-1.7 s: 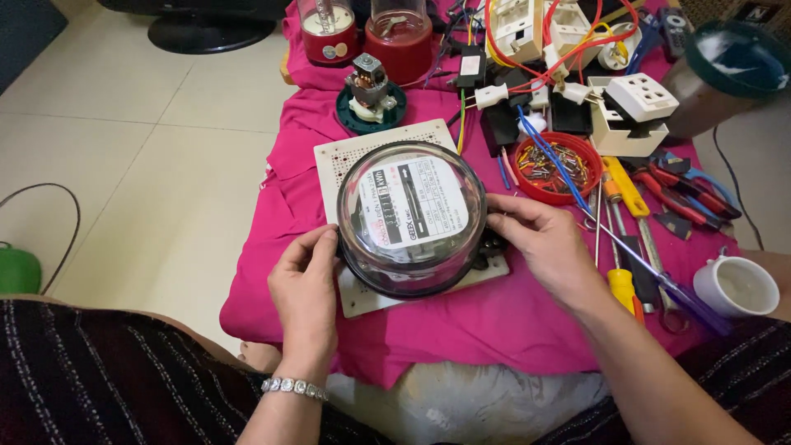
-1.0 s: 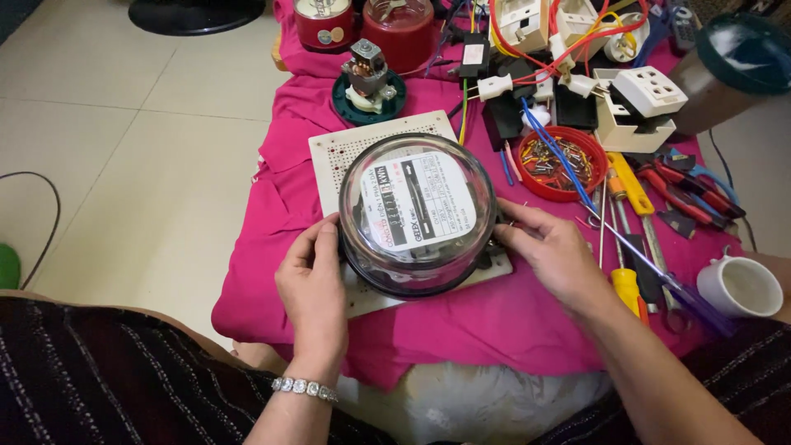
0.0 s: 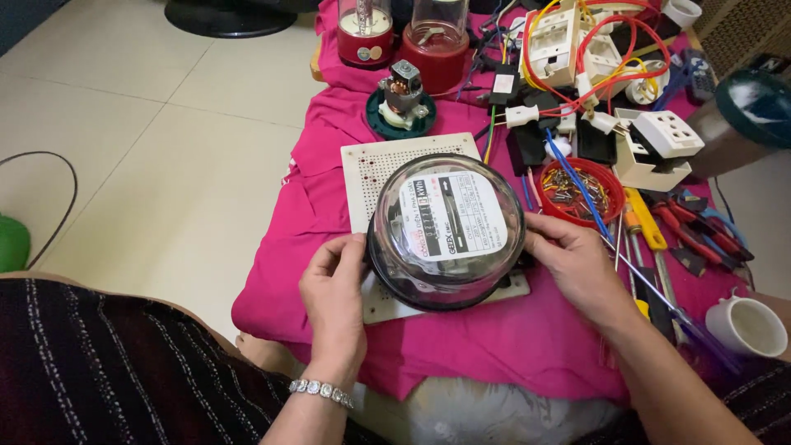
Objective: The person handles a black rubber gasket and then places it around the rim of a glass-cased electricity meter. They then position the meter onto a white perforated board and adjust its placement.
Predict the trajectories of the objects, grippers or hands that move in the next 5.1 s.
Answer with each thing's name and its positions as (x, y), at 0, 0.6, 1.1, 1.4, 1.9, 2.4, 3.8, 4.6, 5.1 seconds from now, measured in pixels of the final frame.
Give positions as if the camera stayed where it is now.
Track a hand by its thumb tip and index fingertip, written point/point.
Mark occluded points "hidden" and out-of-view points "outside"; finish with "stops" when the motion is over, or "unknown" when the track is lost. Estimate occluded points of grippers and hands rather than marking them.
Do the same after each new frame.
left hand: (361, 237)/(361, 237) (355, 221)/(366, 214) (353, 218)/(376, 208) (352, 217)/(375, 208) (350, 216)/(377, 207) (351, 219)/(380, 204) (353, 217)/(375, 208) (353, 214)/(365, 207) (335, 211)/(356, 224)
right hand: (517, 239)/(508, 217) (559, 214)/(548, 195) (548, 211)/(543, 202) (534, 213)/(527, 201) (529, 230)/(521, 211) (530, 231)/(514, 222) (530, 238)/(515, 216) (519, 242)/(510, 221) (520, 243)/(511, 221)

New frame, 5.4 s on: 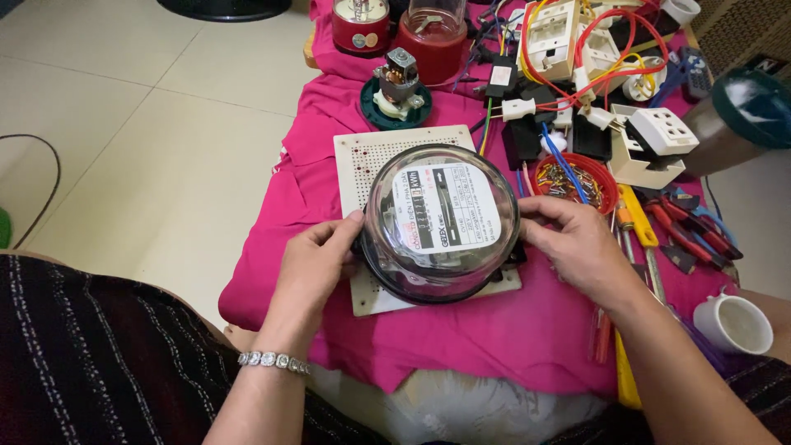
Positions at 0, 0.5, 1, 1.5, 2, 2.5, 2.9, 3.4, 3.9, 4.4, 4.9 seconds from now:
left hand: (362, 219)/(359, 230) (338, 200)/(363, 191) (345, 195)/(376, 186) (342, 193)/(374, 187) stops

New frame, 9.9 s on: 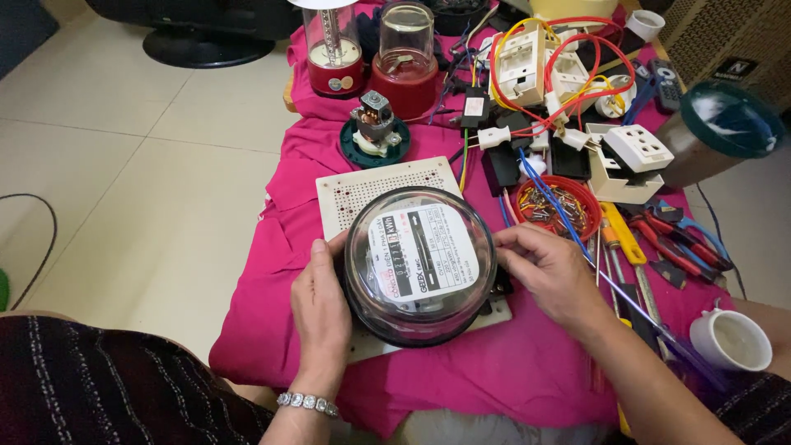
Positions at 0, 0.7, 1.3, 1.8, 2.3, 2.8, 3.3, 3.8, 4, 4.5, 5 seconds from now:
red dish of screws: (556, 210) (556, 210) (556, 210) (556, 210) (556, 210) (556, 210) (556, 210) (556, 210) (553, 209) (535, 231) (538, 240)
left hand: (318, 247)/(349, 239) (325, 249)/(347, 240) (332, 248)/(347, 237) (331, 247)/(351, 236) (334, 247)/(352, 237) (333, 247)/(349, 234) (322, 248)/(350, 239) stops
right hand: (500, 254)/(488, 248) (499, 254)/(489, 243) (495, 264)/(483, 241) (498, 259)/(486, 244) (499, 256)/(487, 242) (531, 228)/(525, 217) (565, 223)/(574, 207) (578, 217)/(588, 201) (550, 220)/(551, 211) (534, 274)/(531, 265) (576, 239)/(575, 233)

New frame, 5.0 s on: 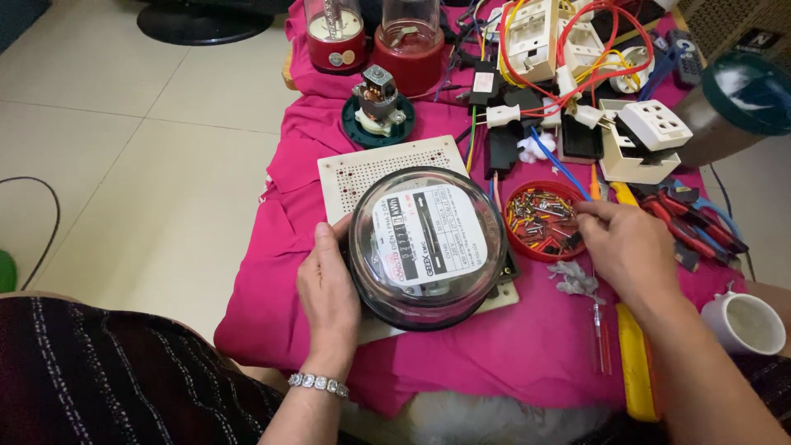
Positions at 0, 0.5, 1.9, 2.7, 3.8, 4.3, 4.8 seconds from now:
right hand: (585, 221)/(583, 214) (586, 214)/(562, 212) (584, 221)/(567, 216) (567, 231)/(537, 212) (570, 251)/(543, 249) (567, 252)/(537, 248) (580, 270)/(570, 266)

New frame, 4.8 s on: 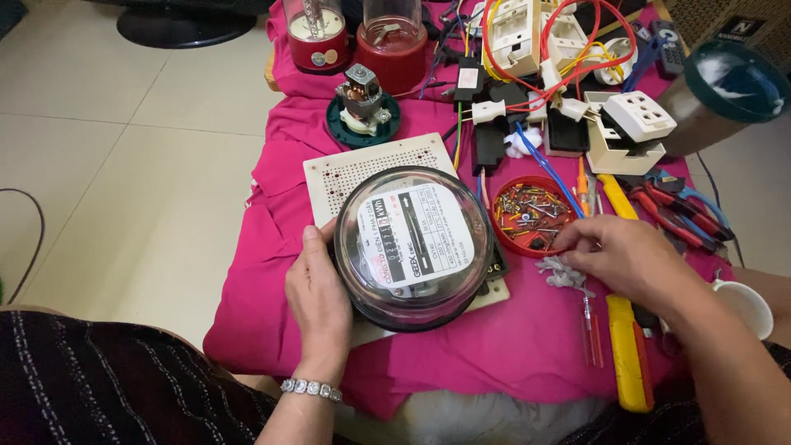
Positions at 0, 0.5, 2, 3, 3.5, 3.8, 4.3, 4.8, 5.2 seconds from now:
glass-cased electricity meter: (413, 247) (414, 248) (425, 241) stops
long metal screw: hidden (554, 241) (461, 354) (519, 282) (503, 263) (501, 265) stops
left hand: (309, 234)/(337, 224) (309, 235)/(338, 227) (311, 288)/(306, 277) (313, 293)/(310, 277) (339, 285)/(341, 271) (335, 284)/(338, 274) (340, 287)/(346, 273) (343, 284)/(336, 271) (343, 286)/(345, 278)
right hand: (569, 263)/(560, 259) (571, 247)/(561, 246) (471, 340)/(473, 328) (526, 282)/(528, 284) (510, 271)/(509, 268) (514, 274)/(509, 268) stops

